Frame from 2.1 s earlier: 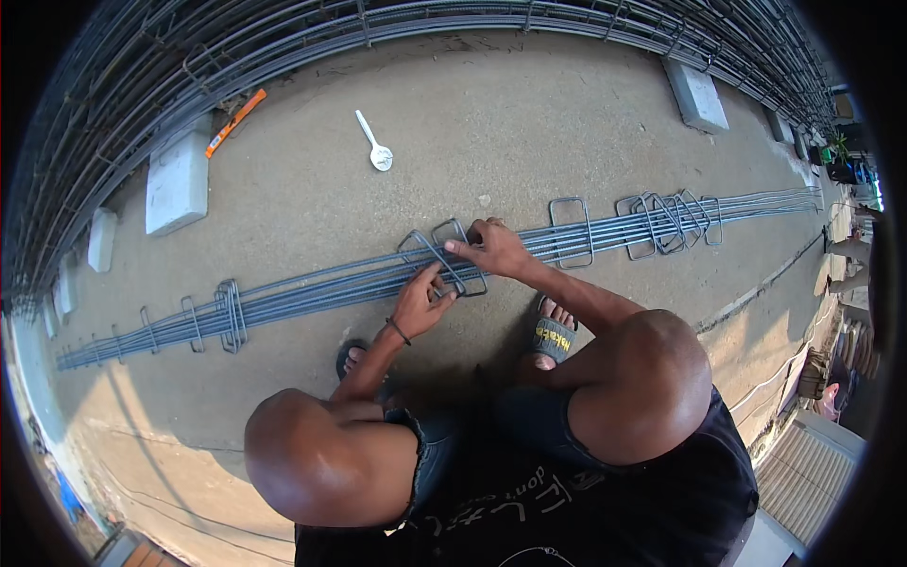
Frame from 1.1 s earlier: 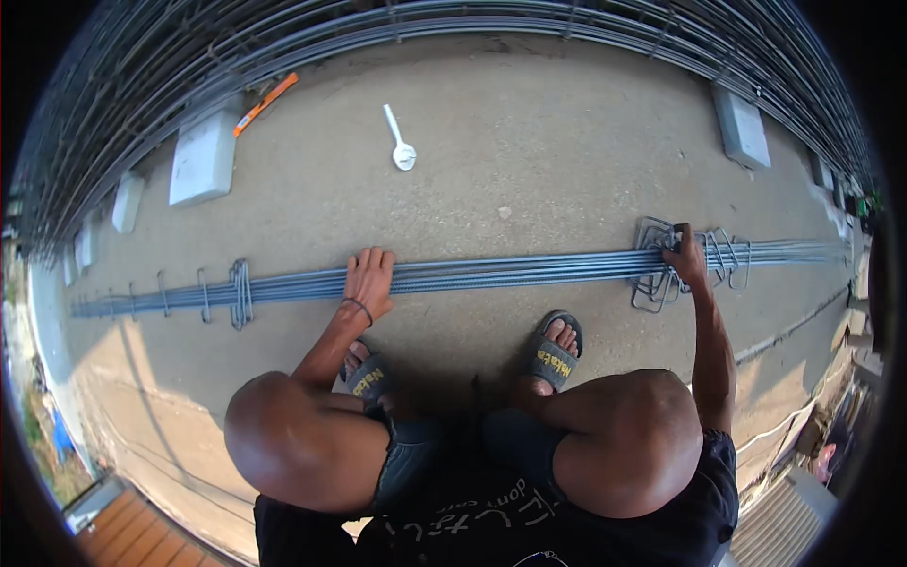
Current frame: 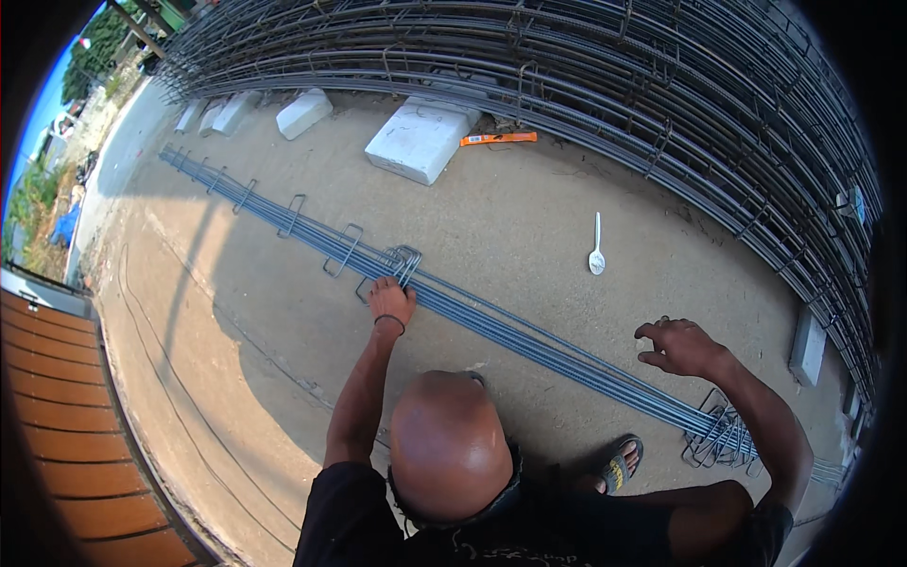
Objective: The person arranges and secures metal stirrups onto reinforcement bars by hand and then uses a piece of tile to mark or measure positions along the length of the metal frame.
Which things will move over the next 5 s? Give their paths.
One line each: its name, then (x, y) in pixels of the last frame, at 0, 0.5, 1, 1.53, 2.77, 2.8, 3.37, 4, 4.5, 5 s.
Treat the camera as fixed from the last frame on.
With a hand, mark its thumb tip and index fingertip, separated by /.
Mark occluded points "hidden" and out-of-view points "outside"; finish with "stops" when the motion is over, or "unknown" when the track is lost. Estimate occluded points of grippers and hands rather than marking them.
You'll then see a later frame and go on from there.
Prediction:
rectangular steel stirrup: (383, 274) (383, 274) (382, 273) (462, 307) (429, 304) stops
rectangular steel stirrup: (395, 275) (497, 322) (497, 332) (497, 332) (511, 333) (516, 333) (521, 348) (569, 358) (575, 357) (583, 353)
rectangular steel stirrup: (402, 276) (507, 323) (513, 336) (513, 336) (516, 334) (520, 335) (547, 349) (663, 417) (654, 418) (653, 414)
left hand: (406, 289)/(395, 286) (496, 335)/(490, 334) (390, 283)/(384, 278) (468, 315)/(466, 312) (527, 337)/(530, 328) (528, 338)/(530, 330) (522, 339)/(519, 332) (584, 358)/(589, 353) (593, 368)/(605, 355) (598, 367)/(607, 344)
right hand: (646, 359)/(645, 339) (620, 398)/(619, 379) (619, 414)/(617, 396) (616, 411)/(617, 392) (603, 417)/(604, 401) (597, 412)/(600, 397) (557, 356)/(575, 344) (679, 417)/(686, 405) (674, 424)/(678, 415) (694, 421)/(692, 411)

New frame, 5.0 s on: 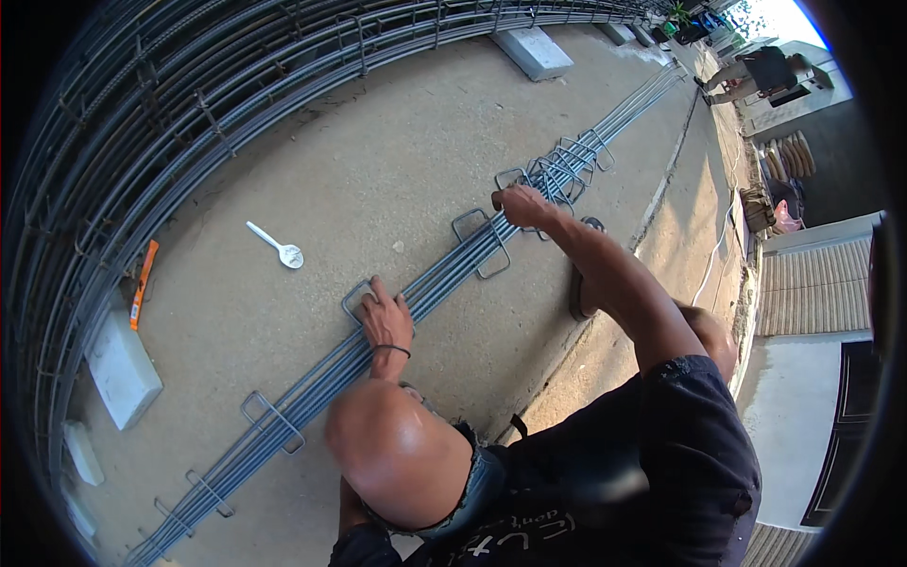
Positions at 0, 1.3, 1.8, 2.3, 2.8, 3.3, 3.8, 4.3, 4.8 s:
rectangular steel stirrup: (373, 313) (481, 238) stops
rectangular steel stirrup: (482, 244) (482, 244) (482, 244) (456, 251) (456, 255) (446, 259) (459, 249) (452, 249) (462, 234)
rectangular steel stirrup: hidden (579, 161) (576, 162) (580, 155) (593, 148) (603, 119) (625, 103) stops
rectangular steel stirrup: hidden hidden hidden (563, 164) (563, 164) (563, 164) (563, 164) (571, 140) (629, 102)
left hand: (396, 299)/(376, 280) (537, 176)/(521, 183) (529, 158)/(513, 169) (488, 203)/(472, 206) (475, 208)/(478, 227) (452, 204)/(461, 234) (475, 199)/(476, 218) (470, 210)/(479, 223) (485, 195)/(495, 209)
right hand: (512, 210)/(500, 206) (572, 161)/(577, 149) (573, 160)/(579, 163) (576, 156)/(578, 155) (583, 145)/(580, 144) (609, 114)/(611, 117) (595, 115)/(595, 116) (581, 133)/(579, 131) (611, 90)/(610, 93)

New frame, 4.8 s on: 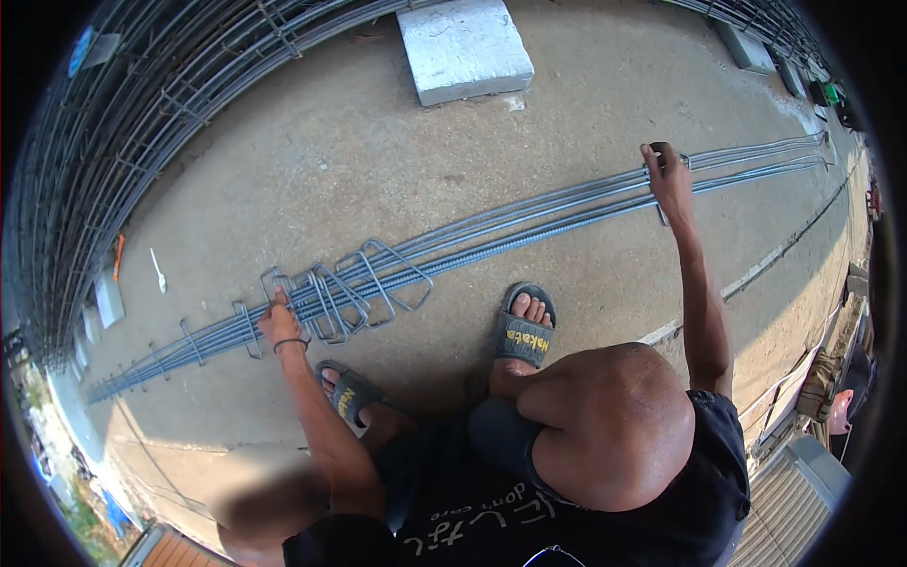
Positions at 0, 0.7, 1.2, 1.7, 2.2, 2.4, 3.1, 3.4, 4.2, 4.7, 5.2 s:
rectangular steel stirrup: (397, 275) (433, 241) (648, 186) (659, 188) hidden hidden hidden hidden hidden hidden hidden
rectangular steel stirrup: (364, 289) (364, 289) (364, 289) (385, 279) (668, 190) hidden hidden hidden hidden hidden hidden
pair of steel stirrups: hidden (339, 297) (339, 297) (339, 297) (339, 297) (339, 297) (436, 253) (544, 212) (649, 189) hidden hidden
rectangular steel stirrup: hidden hidden hidden hidden hidden hidden (319, 307) (319, 307) (319, 307) (324, 300) (432, 242)
right hand: (644, 148)/(651, 152) (444, 237)/(441, 229) (617, 155)/(630, 162) (405, 266)/(406, 259) (728, 171)/(744, 172) (522, 168)/(533, 166) (468, 237)/(472, 230) (575, 212)/(581, 205) (381, 270)/(403, 267) (331, 299)/(349, 282) (449, 228)/(461, 226)

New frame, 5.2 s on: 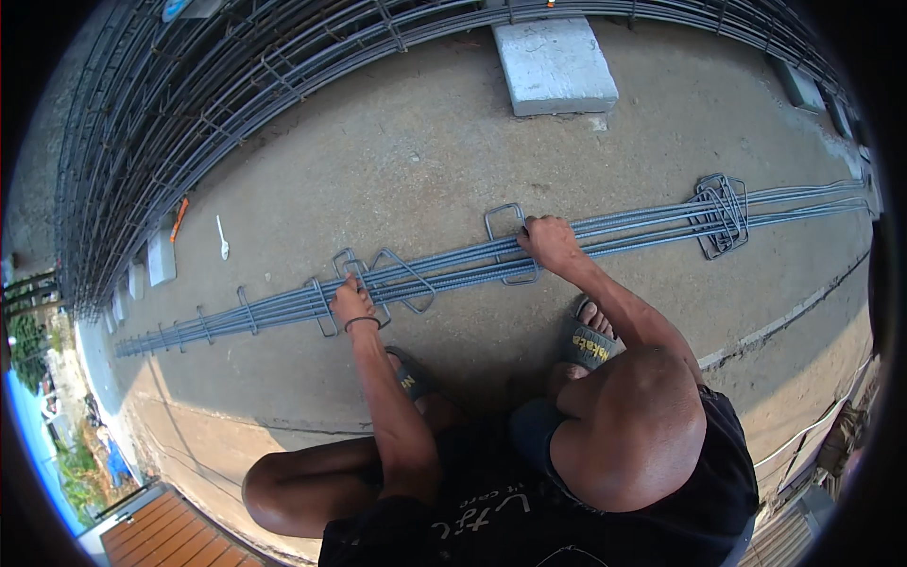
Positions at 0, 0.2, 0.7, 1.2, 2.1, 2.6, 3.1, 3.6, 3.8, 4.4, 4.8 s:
rectangular steel stirrup: (353, 285) (350, 295) (349, 290) (348, 292) (350, 294) (352, 287) (352, 287) (352, 287) (353, 286) (466, 271) (471, 273)
rectangular steel stirrup: (370, 292) (364, 304) (366, 300) (368, 301) (361, 301) (386, 277) (484, 269) (526, 253) stops
rectangular steel stirrup: (510, 244) (612, 234) (701, 215) hidden hidden hidden hidden hidden hidden hidden hidden
rectangular steel stirrup: (404, 281) (404, 281) (404, 281) (444, 259) (607, 219) (689, 217) (681, 215) (685, 216) hidden hidden hidden
left hand: (348, 274)/(358, 282) (340, 277)/(349, 289) (345, 278)/(353, 288) (346, 276)/(356, 286) (334, 276)/(342, 288) (386, 251)/(397, 270) (505, 247)/(500, 259) (466, 232)/(469, 222) (370, 269)/(350, 273) (480, 262)/(471, 263) (330, 283)/(313, 297)
right hand: (523, 234)/(533, 234) (623, 225)/(630, 224) (449, 252)/(465, 245) (461, 253)/(463, 248) (619, 220)/(626, 221) (707, 207)/(714, 214) (659, 208)/(668, 217) (530, 253)/(536, 251) (522, 254)/(536, 245) (540, 253)/(548, 240) (536, 256)/(546, 241)

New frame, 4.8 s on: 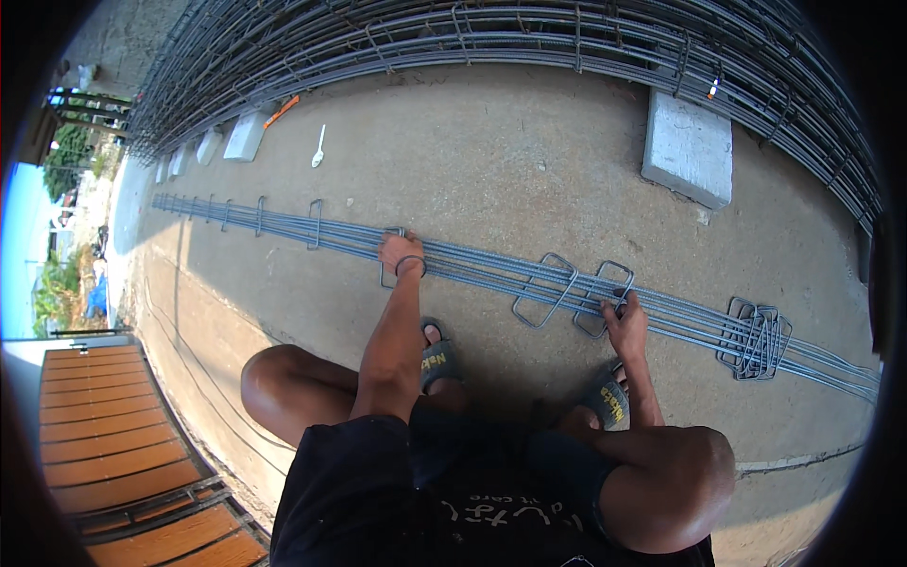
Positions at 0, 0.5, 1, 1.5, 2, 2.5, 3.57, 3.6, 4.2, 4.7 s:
rectangular steel stirrup: (393, 258) (397, 251) (409, 235) stops
rectangular steel stirrup: (544, 291) (544, 291) (544, 291) (544, 291) (530, 272) (480, 249) (504, 253) (502, 254) (506, 257) (497, 255)
rectangular steel stirrup: (604, 299) (605, 299) (604, 299) (604, 299) (606, 299) (606, 298) (615, 300) (613, 299) (647, 293) (648, 282)
left hand: (409, 234)/(386, 238) (408, 218)/(401, 228) (423, 208)/(418, 210) (498, 202)/(489, 204) (537, 258)/(530, 255) (474, 227)/(481, 237) (529, 242)/(521, 244) (527, 241)/(520, 244) (536, 254)/(530, 244) (531, 245)/(524, 242)
right hand: (606, 304)/(619, 296) (608, 306)/(621, 298) (612, 304)/(625, 291) (612, 304)/(628, 292) (615, 303)/(626, 291) (615, 301)/(625, 288) (623, 305)/(634, 292) (624, 305)/(635, 293) (661, 294)/(666, 289) (656, 279)/(660, 276)

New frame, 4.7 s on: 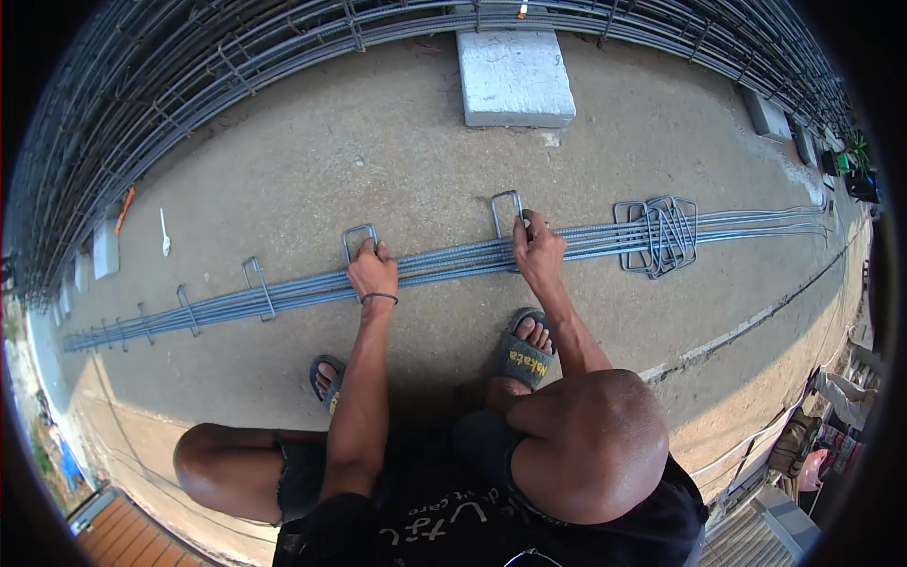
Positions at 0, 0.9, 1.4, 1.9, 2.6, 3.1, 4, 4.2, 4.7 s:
rectangular steel stirrup: (363, 261) (411, 258) stops
rectangular steel stirrup: (510, 231) (520, 226) (520, 226) (520, 226) (520, 226) (602, 239) (633, 218) stops
left hand: (380, 244)/(373, 244) (406, 174)/(406, 171) (658, 298)/(658, 281) (530, 269)/(526, 259) (599, 198)/(587, 193) (625, 224)/(622, 230) (650, 227)/(635, 217) (662, 233)/(650, 223) (652, 213)/(645, 216)
right hand: (521, 221)/(525, 217) (482, 223)/(482, 208) (543, 384)/(538, 360) (634, 350)/(632, 335) (673, 251)/(695, 228) (655, 252)/(659, 225) (660, 232)/(663, 237) (659, 230)/(664, 235) (664, 238)/(670, 236)

